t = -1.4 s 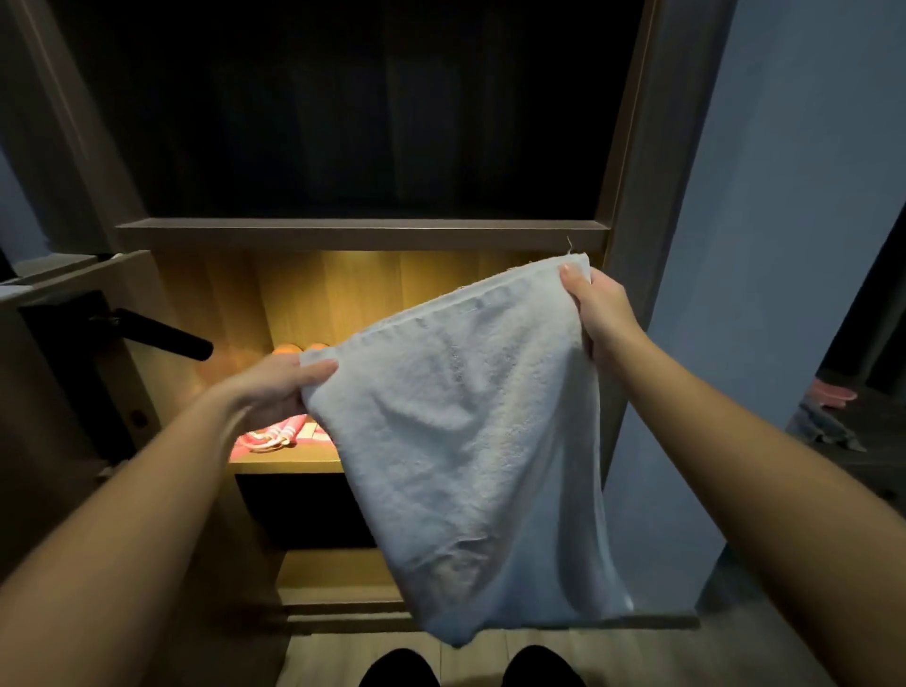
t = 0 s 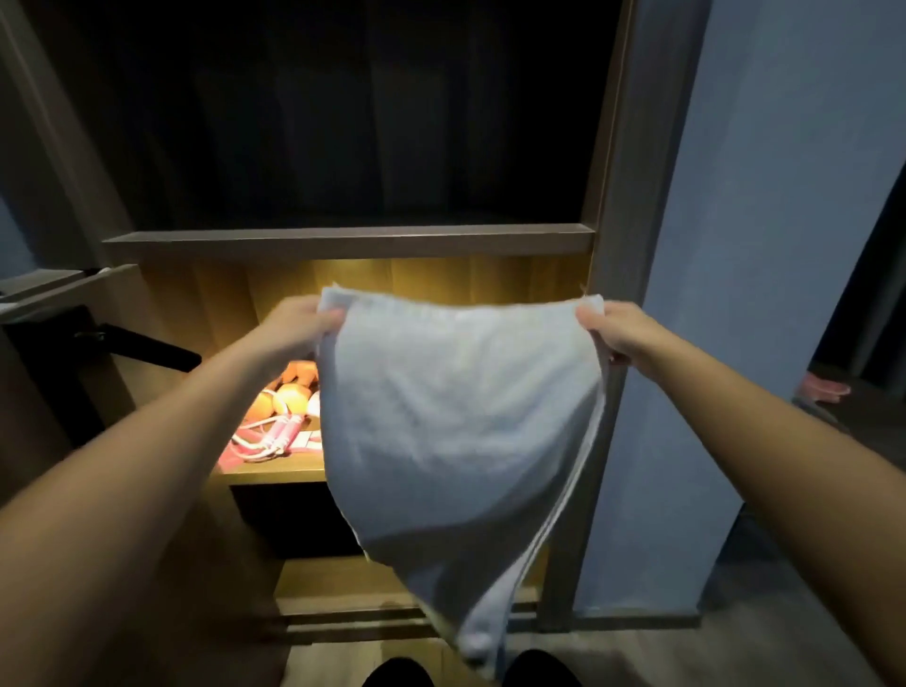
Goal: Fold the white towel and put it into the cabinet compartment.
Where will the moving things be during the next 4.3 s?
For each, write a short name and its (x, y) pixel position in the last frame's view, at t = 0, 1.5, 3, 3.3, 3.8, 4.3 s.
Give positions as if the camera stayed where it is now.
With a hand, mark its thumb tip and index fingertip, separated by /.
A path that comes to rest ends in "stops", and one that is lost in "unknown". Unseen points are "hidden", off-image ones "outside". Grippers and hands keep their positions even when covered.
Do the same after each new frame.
white towel: (460, 446) (444, 435) (447, 431) (448, 399) (451, 476) (474, 626)
left hand: (349, 307)/(354, 318) (334, 304)/(336, 316) (342, 271)/(351, 282) (339, 274)/(348, 283) (315, 344)/(331, 361) (233, 484)/(264, 515)
right hand: (579, 304)/(578, 318) (560, 293)/(558, 306) (554, 269)/(548, 278) (556, 266)/(551, 275) (591, 330)/(582, 327) (708, 460)/(683, 453)

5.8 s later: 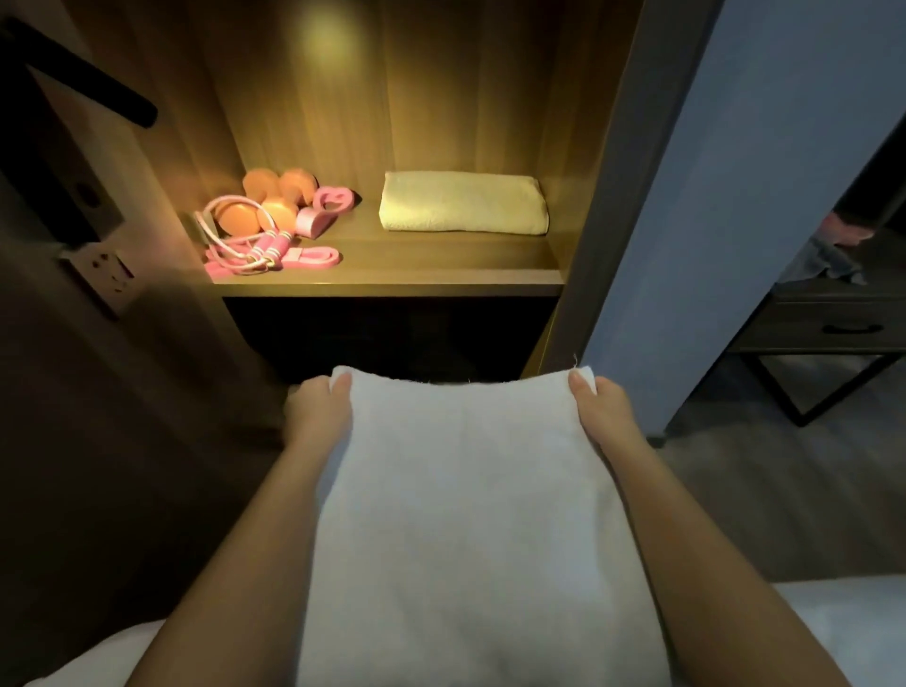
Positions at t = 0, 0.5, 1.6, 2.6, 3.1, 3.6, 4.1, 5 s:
white towel: (474, 531) (467, 512) (463, 493) (462, 421) (468, 253) (456, 334) (459, 307) (462, 500)
left hand: (336, 367)/(342, 395) (351, 389)/(348, 392) (434, 413)/(417, 409) (381, 325)/(377, 326) (362, 225)/(332, 200) (354, 235)/(336, 215) (343, 258)/(345, 246) (295, 358)/(304, 354)
right hand: (579, 369)/(573, 383) (564, 377)/(560, 383) (508, 408)/(521, 418) (563, 337)/(555, 337) (573, 224)/(590, 212) (585, 256)/(589, 240) (575, 265)/(578, 257) (632, 348)/(598, 357)

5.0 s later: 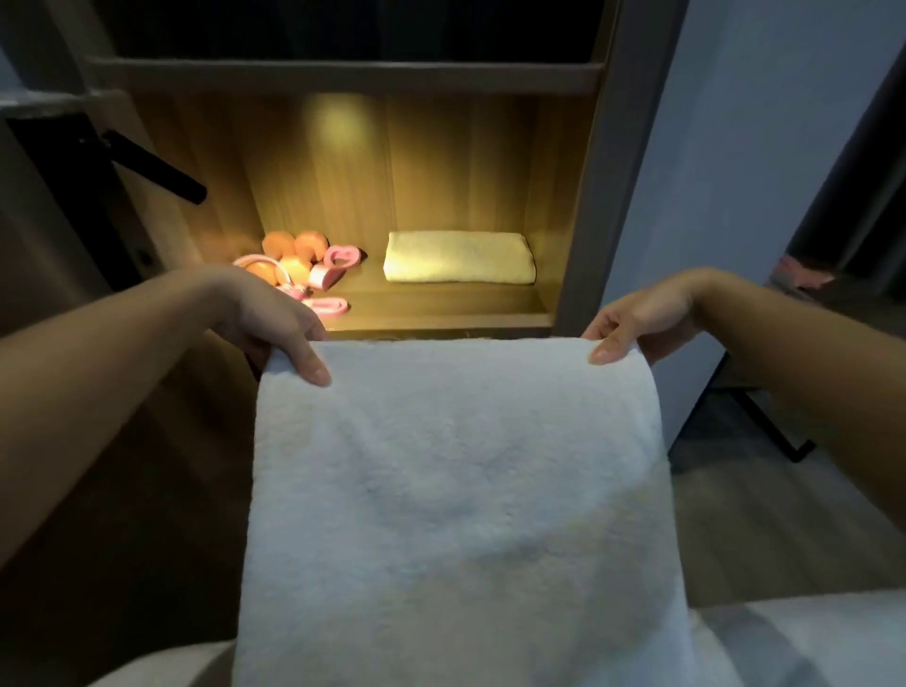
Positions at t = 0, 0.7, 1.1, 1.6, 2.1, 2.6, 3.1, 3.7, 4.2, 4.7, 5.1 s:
white towel: (460, 510) (471, 572) (466, 557) (460, 552) (460, 542) (453, 521) (455, 523) (456, 525) (457, 550) (462, 575) (464, 578)
left hand: (318, 388)/(324, 386) (363, 439)/(349, 452) (363, 458)/(350, 479) (358, 478)/(351, 498) (349, 527)/(346, 560) (348, 488)/(342, 509) (352, 524)/(347, 554) (345, 534)/(346, 546) (349, 539)/(340, 580) (366, 525)/(353, 562) (356, 490)/(342, 510)
right hand: (597, 373)/(575, 385) (556, 430)/(565, 441) (549, 447)/(560, 470) (548, 462)/(558, 483) (570, 500)/(578, 534) (557, 476)/(566, 501) (572, 505)/(583, 542) (571, 508)/(582, 542) (571, 514)/(579, 552) (566, 507)/(578, 542) (556, 482)/(568, 508)

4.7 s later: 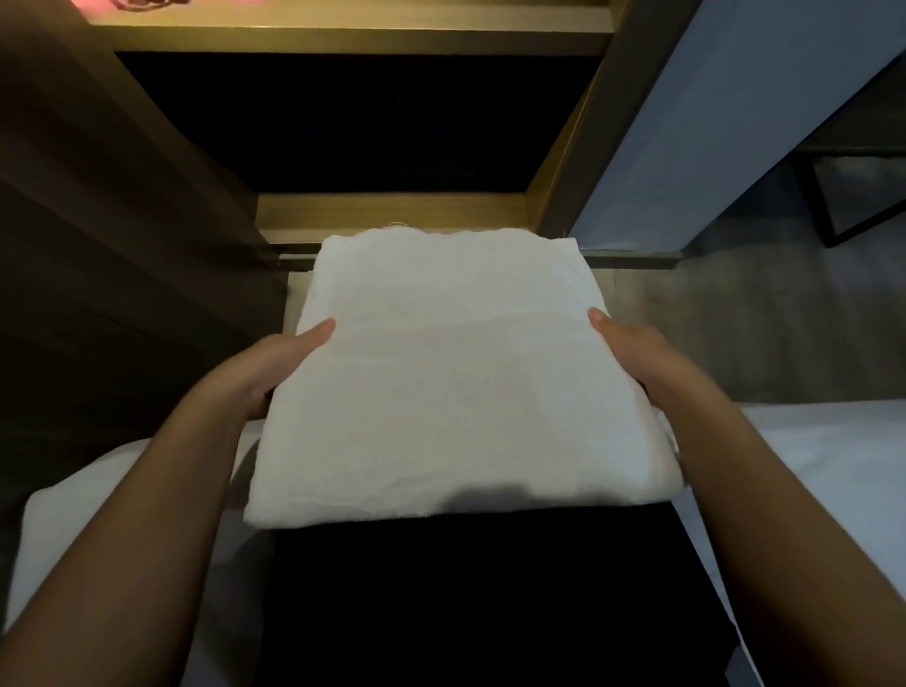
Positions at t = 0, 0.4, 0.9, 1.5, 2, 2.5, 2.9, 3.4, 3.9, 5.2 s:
white towel: (459, 375) (460, 376) (460, 373) (462, 371) (467, 368) (457, 370) (458, 366) (451, 381) (455, 406) (459, 382)
left hand: (341, 324)/(332, 359) (325, 280)/(313, 301) (422, 273)/(401, 241) (371, 258)/(335, 246) (413, 257)/(382, 226) (429, 273)/(405, 233) (422, 293)/(391, 246) (384, 384)/(372, 318) (397, 500)/(403, 392) (310, 450)/(298, 359)
right hand: (592, 308)/(593, 342) (583, 276)/(587, 303) (503, 271)/(521, 241) (532, 256)/(561, 240) (518, 257)/(544, 229) (476, 276)/(498, 236) (513, 289)/(546, 252) (527, 371)/(543, 306) (541, 493)/(525, 391) (615, 441)/(617, 349)

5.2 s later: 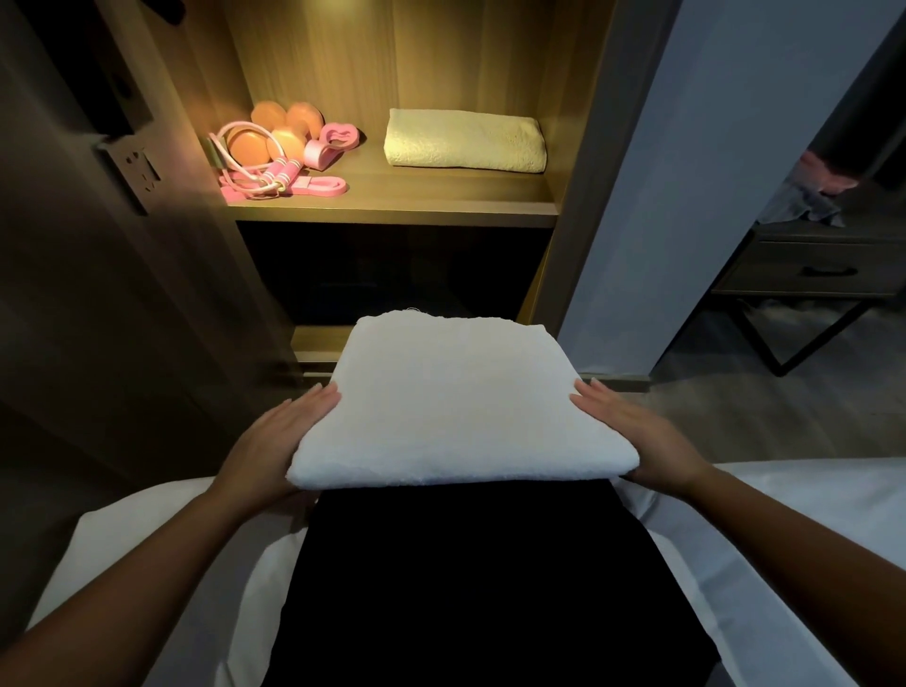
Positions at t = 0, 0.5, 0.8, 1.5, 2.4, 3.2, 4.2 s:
white towel: (459, 402) (459, 398) (458, 357) (457, 344) (458, 352) (464, 361) (456, 369)
left hand: (343, 449)/(338, 390) (348, 411)/(361, 376) (363, 323)/(320, 320) (335, 336)/(332, 353) (445, 334)/(447, 306) (445, 326)/(439, 301) (429, 331)/(411, 310)
right hand: (581, 451)/(575, 383) (564, 397)/(548, 351) (636, 362)/(667, 374) (572, 292)/(567, 316) (474, 325)/(474, 312) (485, 331)/(500, 311) (487, 333)/(496, 317)

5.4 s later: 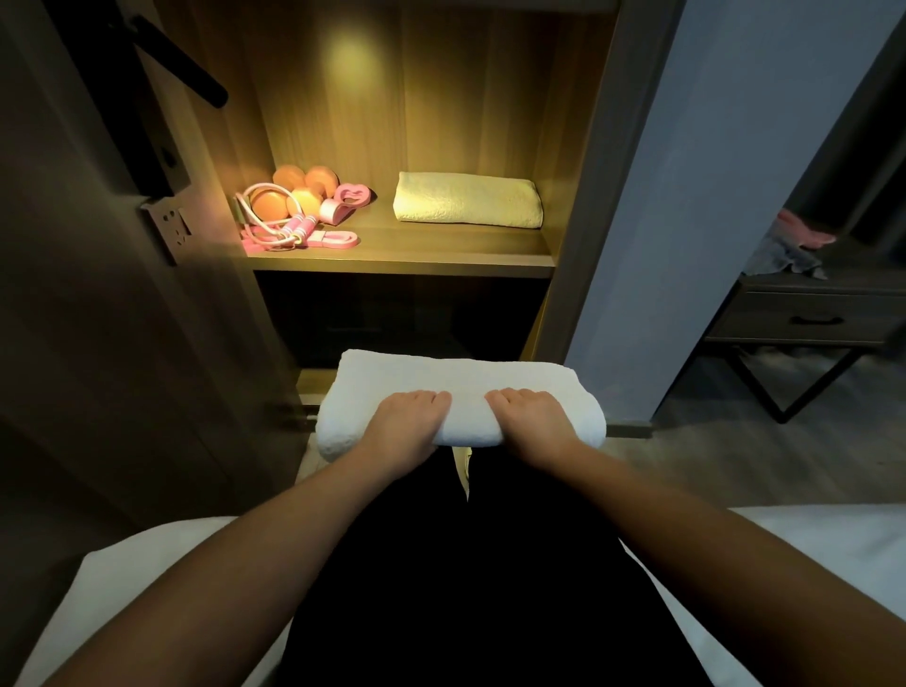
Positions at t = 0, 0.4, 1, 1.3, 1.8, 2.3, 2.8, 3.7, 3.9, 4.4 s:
white towel: (462, 402) (460, 397) (456, 395) (456, 395) (457, 391) (457, 403) (462, 416) (458, 409) (460, 408) (455, 353)
left hand: (449, 428)/(451, 394) (431, 428)/(434, 394) (395, 429)/(401, 390) (390, 432)/(395, 389) (381, 422)/(388, 383) (441, 355)/(442, 345) (451, 386)/(435, 352) (363, 373)/(365, 410) (361, 377)/(363, 408) (360, 304)/(345, 338)
right hand: (488, 430)/(485, 396) (492, 425)/(489, 393) (498, 426)/(491, 381) (516, 425)/(508, 379) (535, 415)/(527, 379) (481, 366)/(482, 358) (475, 392)/(491, 359) (558, 380)/(569, 418) (558, 385)/(569, 419) (551, 325)/(562, 350)

